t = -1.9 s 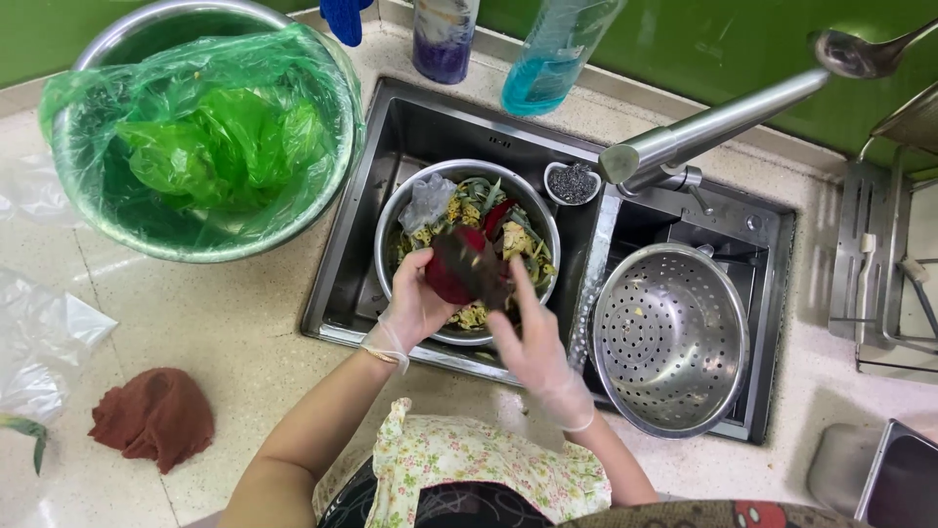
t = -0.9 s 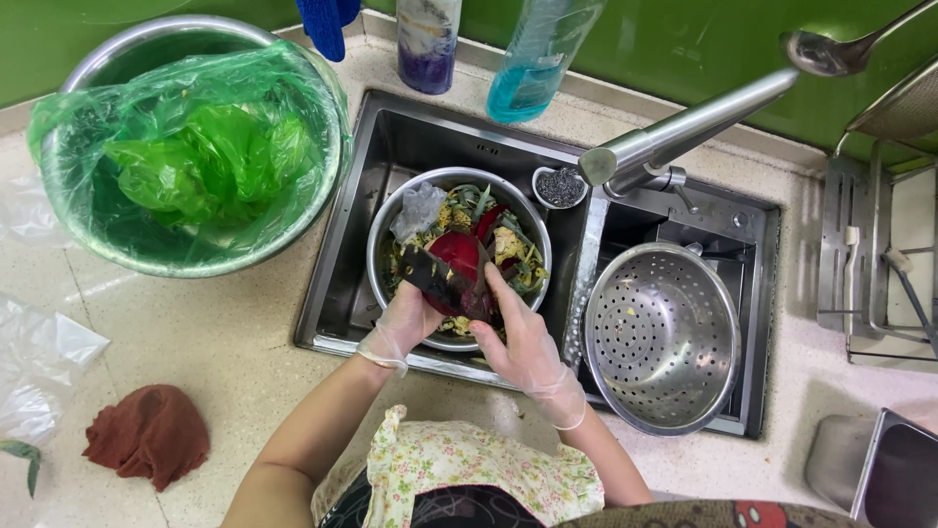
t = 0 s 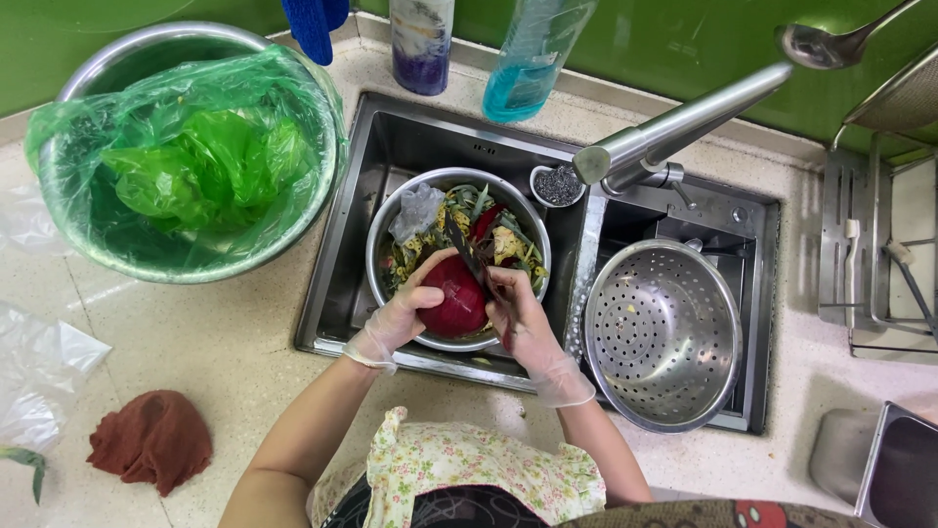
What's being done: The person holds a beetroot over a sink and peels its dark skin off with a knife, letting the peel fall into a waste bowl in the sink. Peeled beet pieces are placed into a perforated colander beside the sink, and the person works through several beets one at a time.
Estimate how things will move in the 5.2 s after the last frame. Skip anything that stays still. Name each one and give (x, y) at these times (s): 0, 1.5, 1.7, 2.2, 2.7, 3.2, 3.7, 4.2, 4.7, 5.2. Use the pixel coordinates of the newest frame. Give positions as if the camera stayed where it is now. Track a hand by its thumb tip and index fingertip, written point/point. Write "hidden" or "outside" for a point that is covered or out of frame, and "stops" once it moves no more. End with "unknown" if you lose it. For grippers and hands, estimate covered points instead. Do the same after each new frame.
dark kitchen knife: (475, 265) (453, 278) (461, 274) (468, 271) (512, 327) (453, 295) (467, 271) (479, 265) (473, 274) (498, 304)
peeled red beetroot: (454, 295) (448, 261) (452, 272) (446, 290) (454, 267) (452, 255) (453, 264) (455, 274) (451, 286) (444, 274)
left hand: (433, 292)/(461, 253) (418, 250)/(441, 240) (433, 258)/(446, 231) (432, 283)/(451, 248) (416, 236)/(459, 239) (428, 240)/(447, 238) (429, 247)/(438, 229) (438, 262)/(444, 228) (444, 279)/(451, 239) (423, 245)/(447, 243)
right hand: (485, 304)/(486, 275) (471, 312)/(484, 258) (480, 313)/(487, 271) (482, 308)/(481, 269) (502, 268)/(488, 288) (456, 320)/(484, 262) (474, 305)/(495, 258) (490, 300)/(498, 268) (486, 311)/(492, 275) (500, 283)/(487, 302)

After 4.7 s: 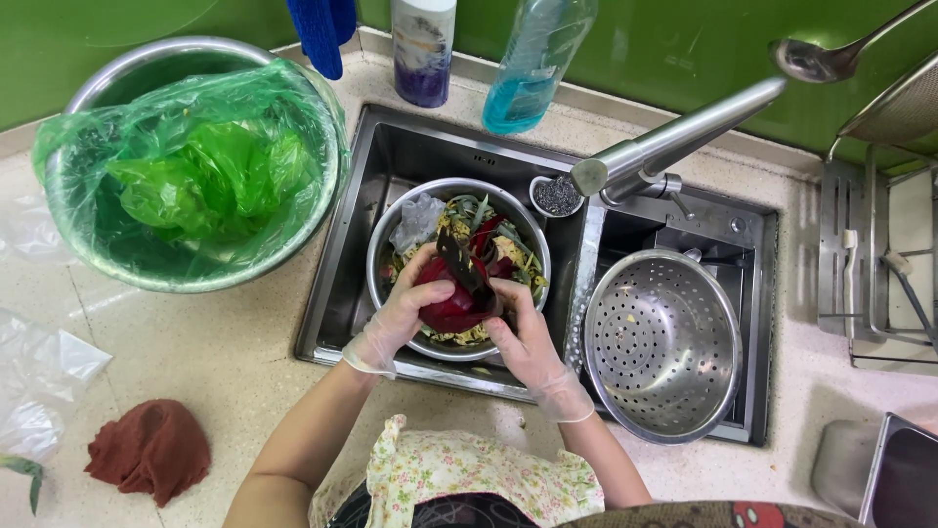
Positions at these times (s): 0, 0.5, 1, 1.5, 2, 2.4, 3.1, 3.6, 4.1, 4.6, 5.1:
dark kitchen knife: (475, 283) (499, 312) (448, 307) (452, 299) (472, 275) (472, 315) (471, 298) (475, 298) (470, 277) (475, 317) (489, 296)
peeled red beetroot: (453, 295) (445, 283) (449, 272) (446, 276) (448, 292) (451, 286) (444, 313) (443, 304) (441, 290) (437, 294) (453, 299)
left hand: (445, 288)/(453, 248) (425, 253)/(449, 251) (424, 251)/(448, 249) (415, 251)/(439, 251) (430, 268)/(455, 247) (436, 280)/(448, 244) (421, 258)/(462, 271) (421, 252)/(453, 257) (439, 289)/(442, 253) (417, 284)/(449, 255) (448, 301)/(461, 260)
right hand: (487, 320)/(493, 283) (501, 292)/(488, 311) (453, 333)/(475, 277) (460, 326)/(477, 272) (485, 320)/(488, 272) (475, 337)/(486, 279) (495, 333)/(486, 286) (490, 329)/(488, 277) (485, 309)/(482, 281) (478, 342)/(489, 284) (498, 326)/(494, 289)

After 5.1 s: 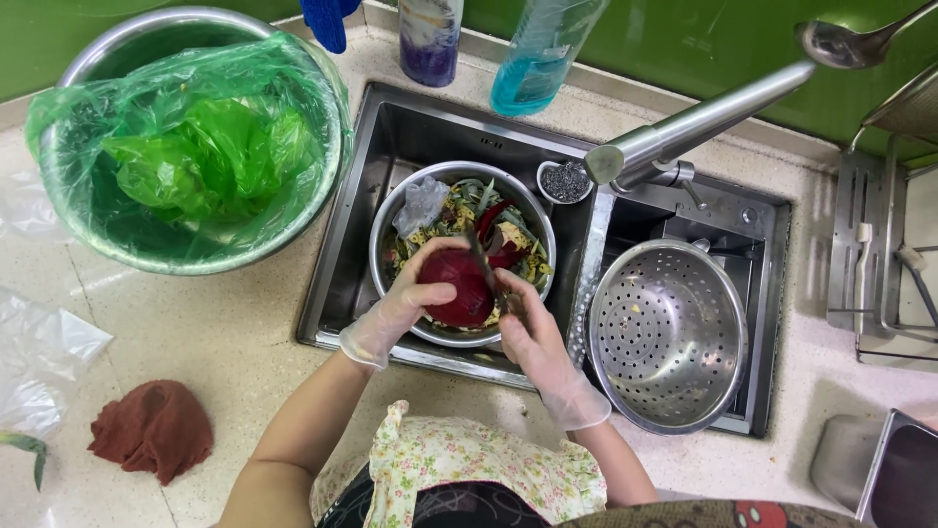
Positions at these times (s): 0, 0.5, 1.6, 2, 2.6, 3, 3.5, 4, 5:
dark kitchen knife: (492, 285) (483, 289) (513, 285) (518, 321) (530, 322) (508, 335) (512, 335) (492, 310) (602, 375)
peeled red beetroot: (456, 287) (449, 275) (470, 276) (465, 298) (485, 268) (483, 271) (479, 268) (476, 275) (506, 297)
left hand: (450, 290)/(464, 247) (439, 263)/(445, 234) (429, 265)/(479, 258) (462, 324)/(485, 260) (487, 308)/(485, 225) (487, 298)/(482, 229) (489, 303)/(480, 226) (470, 275)/(478, 228) (507, 320)/(514, 262)
right hand: (501, 316)/(498, 278) (488, 323)/(501, 282) (509, 292)/(486, 300) (527, 295)/(493, 305) (547, 332)/(507, 327) (518, 346)/(519, 282) (518, 341)/(513, 285) (495, 316)/(496, 274) (514, 328)/(538, 275)

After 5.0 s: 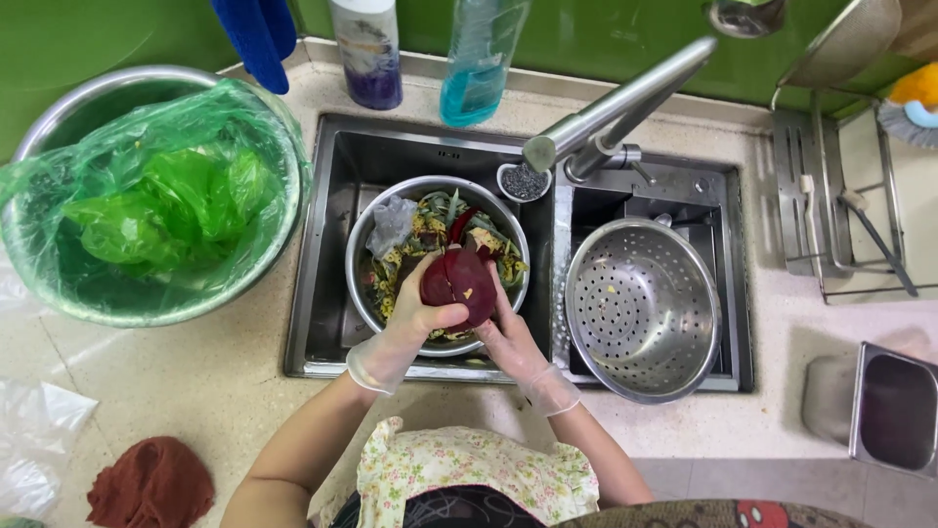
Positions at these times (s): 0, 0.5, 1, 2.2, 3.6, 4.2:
dark kitchen knife: (571, 349) (626, 368) (693, 362) (656, 371) (661, 360) (652, 361)
peeled red beetroot: (457, 289) (632, 309) (648, 307) (649, 318) (597, 316) (652, 305)
left hand: (460, 310)/(462, 255) (636, 305)/(631, 295) (649, 296)/(626, 276) (664, 342)/(634, 278) (589, 308)/(577, 289) (625, 290)/(622, 265)
right hand: (475, 319)/(492, 265) (634, 341)/(613, 337) (719, 364)/(670, 329) (656, 356)/(645, 320) (676, 335)/(635, 332) (669, 382)/(657, 336)

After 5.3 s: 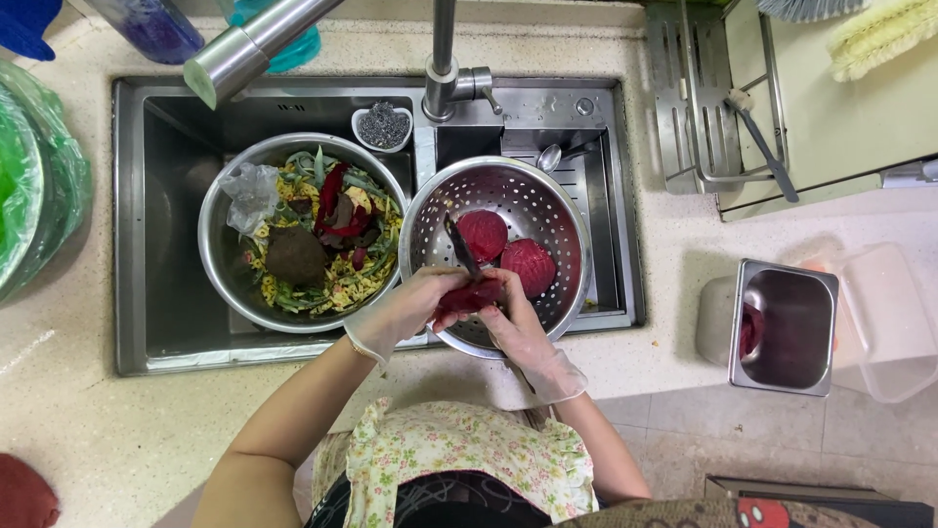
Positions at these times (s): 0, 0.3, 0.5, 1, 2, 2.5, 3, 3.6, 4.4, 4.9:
dark kitchen knife: (472, 270) (500, 308) (478, 309) (468, 272) (547, 304) (541, 298) (506, 304) (495, 310) (477, 291) (529, 315)
peeled red beetroot: (466, 299) (442, 279) (454, 258) (477, 280) (473, 305) stops
left hand: (464, 279)/(475, 294) (437, 260)/(454, 251) (432, 243)/(441, 218) (460, 258)/(487, 253) (490, 267)/(480, 204) (488, 248)/(484, 214) (454, 217)/(468, 211) (421, 218)/(434, 213) (455, 250)/(472, 252) (454, 277)/(438, 278)
right hand: (484, 308)/(485, 273) (507, 294)/(487, 309) (482, 333)/(490, 280) (486, 306)/(507, 252) (560, 289)/(535, 317) (553, 282)/(525, 309) (510, 329)/(514, 284) (503, 306)/(492, 306) (489, 293)/(501, 250) (543, 304)/(509, 311)

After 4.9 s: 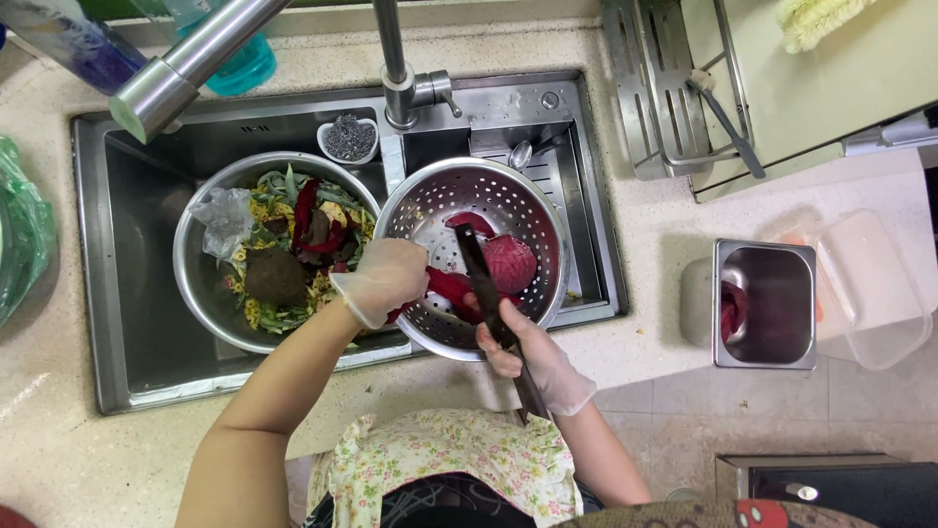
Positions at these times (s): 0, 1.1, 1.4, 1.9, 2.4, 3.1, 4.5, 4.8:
dark kitchen knife: (495, 311) (504, 308) (452, 311) (432, 273) (443, 295) (422, 305) (300, 310) (274, 307)
peeled beetroot half: (507, 264) (454, 255) (421, 256) (424, 275) (407, 281) (396, 261) (343, 258) (343, 258)
unpeeled brown beetroot: (274, 277) (274, 277) (274, 277) (274, 277) (274, 277) hidden (257, 262) (241, 256)
left hand: (420, 280)/(406, 283) (452, 240)/(450, 219) (391, 224)/(405, 213) (400, 248)/(415, 230) (390, 271)/(413, 257) (375, 244)/(392, 223) (268, 258)/(212, 254) (198, 238)/(230, 242)
right hand: (508, 298)/(475, 309) (512, 313)/(486, 276) (460, 348)/(463, 291) (447, 306)/(454, 264) (449, 284)/(439, 305) (426, 328)/(442, 264) (295, 303)/(296, 291) (257, 292)/(267, 276)

